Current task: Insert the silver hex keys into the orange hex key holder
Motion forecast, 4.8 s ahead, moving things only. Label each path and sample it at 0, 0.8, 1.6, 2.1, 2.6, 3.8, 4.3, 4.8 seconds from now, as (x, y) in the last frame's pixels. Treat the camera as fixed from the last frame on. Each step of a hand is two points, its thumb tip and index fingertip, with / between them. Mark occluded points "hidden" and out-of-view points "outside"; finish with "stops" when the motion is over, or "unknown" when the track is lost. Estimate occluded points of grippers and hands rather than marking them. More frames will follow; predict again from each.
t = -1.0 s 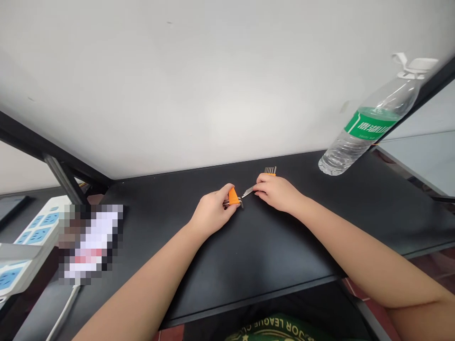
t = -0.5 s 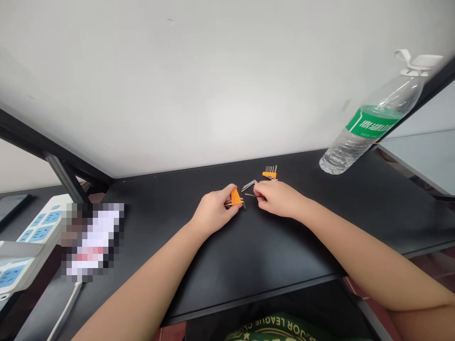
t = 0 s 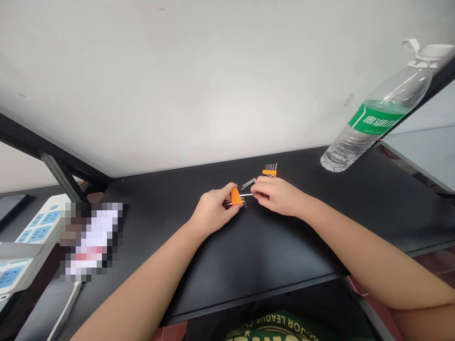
silver hex key: hidden (247, 185) (250, 193) (245, 194) (242, 194) hidden hidden hidden
silver hex key: hidden hidden hidden hidden hidden (248, 184) (250, 188) (251, 194)
right hand: (257, 194)/(258, 199) (257, 186)/(251, 186) (260, 194)/(261, 197) (256, 193)/(256, 199) (250, 193)/(241, 198) (259, 184)/(256, 188) (259, 189)/(258, 193) (260, 191)/(261, 197)

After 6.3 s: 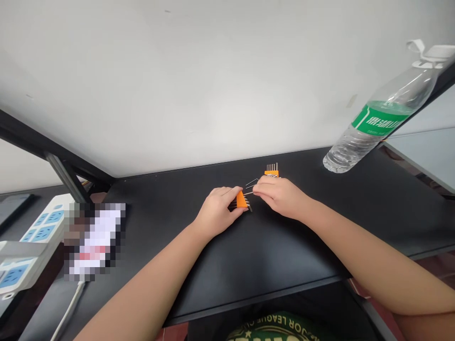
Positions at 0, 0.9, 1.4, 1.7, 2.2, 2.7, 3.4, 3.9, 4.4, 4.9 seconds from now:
silver hex key: (250, 187) (251, 187) (256, 194) (248, 193) (248, 190) (246, 194) hidden hidden hidden hidden
silver hex key: (252, 182) (252, 182) (252, 182) (252, 182) (252, 182) (252, 182) (250, 182) (255, 190) (249, 191) (249, 190)
right hand: (259, 191)/(255, 199) (259, 186)/(254, 186) (268, 200)/(268, 201) (259, 192)/(258, 198) (259, 189)/(254, 196) (256, 196)/(252, 203) (260, 183)/(255, 184) (265, 196)/(266, 198) (260, 191)/(258, 197) (260, 191)/(258, 197)

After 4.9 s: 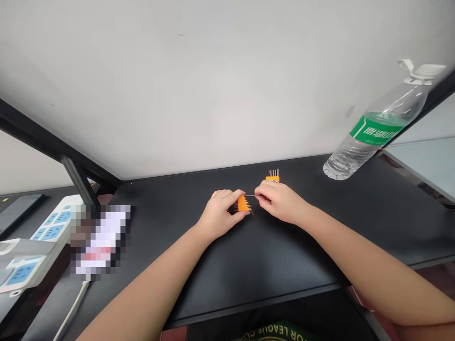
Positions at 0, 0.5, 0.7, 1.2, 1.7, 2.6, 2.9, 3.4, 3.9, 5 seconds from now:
orange hex key holder: (243, 204) (244, 205) (243, 204) (246, 207) (235, 197) (233, 191) (231, 188) (231, 188) (231, 188) hidden
orange hex key holder: (273, 178) (273, 178) (273, 178) (273, 178) (273, 178) (249, 200) (249, 202) (244, 200) (242, 200) (239, 198)
left hand: (247, 211)/(245, 197) (248, 211)/(247, 197) (247, 210)/(246, 197) (252, 214)/(251, 200) (237, 202)/(237, 187) (246, 204)/(246, 193) (247, 203)/(247, 203) (243, 201)/(242, 198) (241, 199)/(243, 199) (244, 205)/(242, 191)
right hand: (261, 196)/(260, 202) (263, 195)/(261, 203) (258, 196)/(256, 205) (249, 201)/(249, 201) (273, 180)/(278, 180) (254, 191)/(258, 196) (252, 196)/(253, 198) (251, 203)/(250, 196) (253, 203)/(248, 201) (256, 188)/(261, 197)

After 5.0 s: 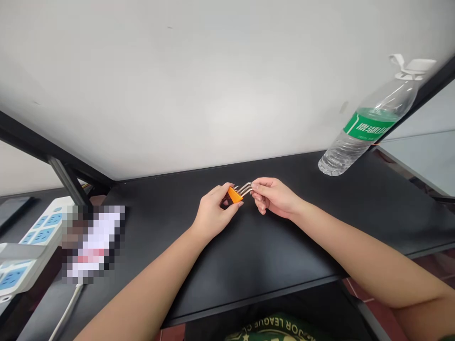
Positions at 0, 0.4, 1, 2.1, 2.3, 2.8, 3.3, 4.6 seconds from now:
bunch of large silver hex keys: (245, 189) (245, 187) (252, 190) (253, 198) stops
silver hex key: hidden hidden (250, 187) (251, 185) (250, 187) (260, 175) (252, 185) (242, 192)
right hand: (251, 185)/(256, 195) (256, 180)/(259, 186) (256, 183)/(259, 188) (264, 192)/(264, 192) (260, 187)/(255, 184) (265, 185)/(264, 189) (259, 183)/(261, 185) (246, 194)/(240, 200)

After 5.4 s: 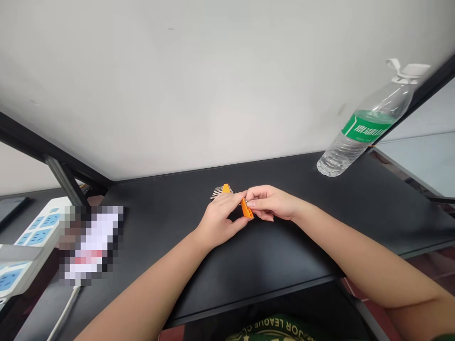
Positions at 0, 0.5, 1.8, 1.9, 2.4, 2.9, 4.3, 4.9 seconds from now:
orange hex key holder: (247, 209) (241, 202) (238, 199) (238, 199) (239, 200) (239, 200) (236, 197) (235, 196)
bunch of small silver hex keys: (244, 193) (247, 195) (258, 187) (258, 187) (260, 186) (261, 186) (254, 194) (248, 194)
left hand: (248, 214)/(252, 195) (245, 209)/(243, 199) (243, 206)/(240, 196) (243, 207)/(240, 196) (243, 207)/(240, 197) (243, 208)/(240, 197) (241, 205)/(237, 196) (239, 204)/(236, 192)
right hand: (246, 204)/(253, 208) (253, 192)/(259, 196) (262, 180)/(268, 187) (263, 182)/(268, 188) (269, 180)/(264, 179) (268, 180)/(263, 182) (261, 198)/(257, 197) (259, 199)/(259, 202)

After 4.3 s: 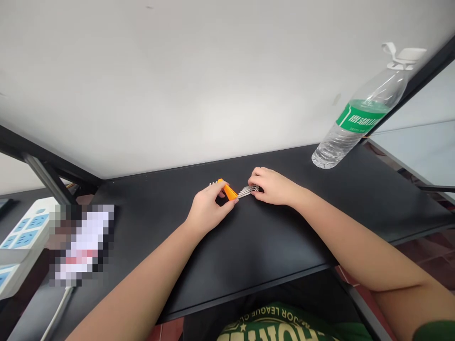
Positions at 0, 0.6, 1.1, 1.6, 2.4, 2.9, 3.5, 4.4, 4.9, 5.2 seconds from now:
large silver hex key: hidden (244, 196) (243, 191) (244, 192) (238, 203) (232, 200) (233, 200) (241, 209) (231, 202) (232, 201)
silver hex key: hidden hidden hidden hidden hidden (242, 191) (238, 194) (236, 200) (231, 196) (231, 196)
left hand: (235, 200)/(231, 191) (233, 199)/(230, 187) (232, 198)/(229, 186) (229, 196)/(227, 187) (233, 201)/(231, 194) (225, 199)/(227, 186) (224, 199)/(227, 184) (232, 204)/(233, 201) (227, 199)/(228, 186) (224, 199)/(228, 185)
right hand: (255, 193)/(252, 192) (254, 193)/(254, 197) (256, 189)/(255, 193) (254, 187)/(255, 193) (242, 200)/(241, 202) (247, 194)/(248, 195) (252, 197)/(253, 200) (236, 201)/(236, 203) (247, 188)/(246, 190) (253, 192)/(254, 195)

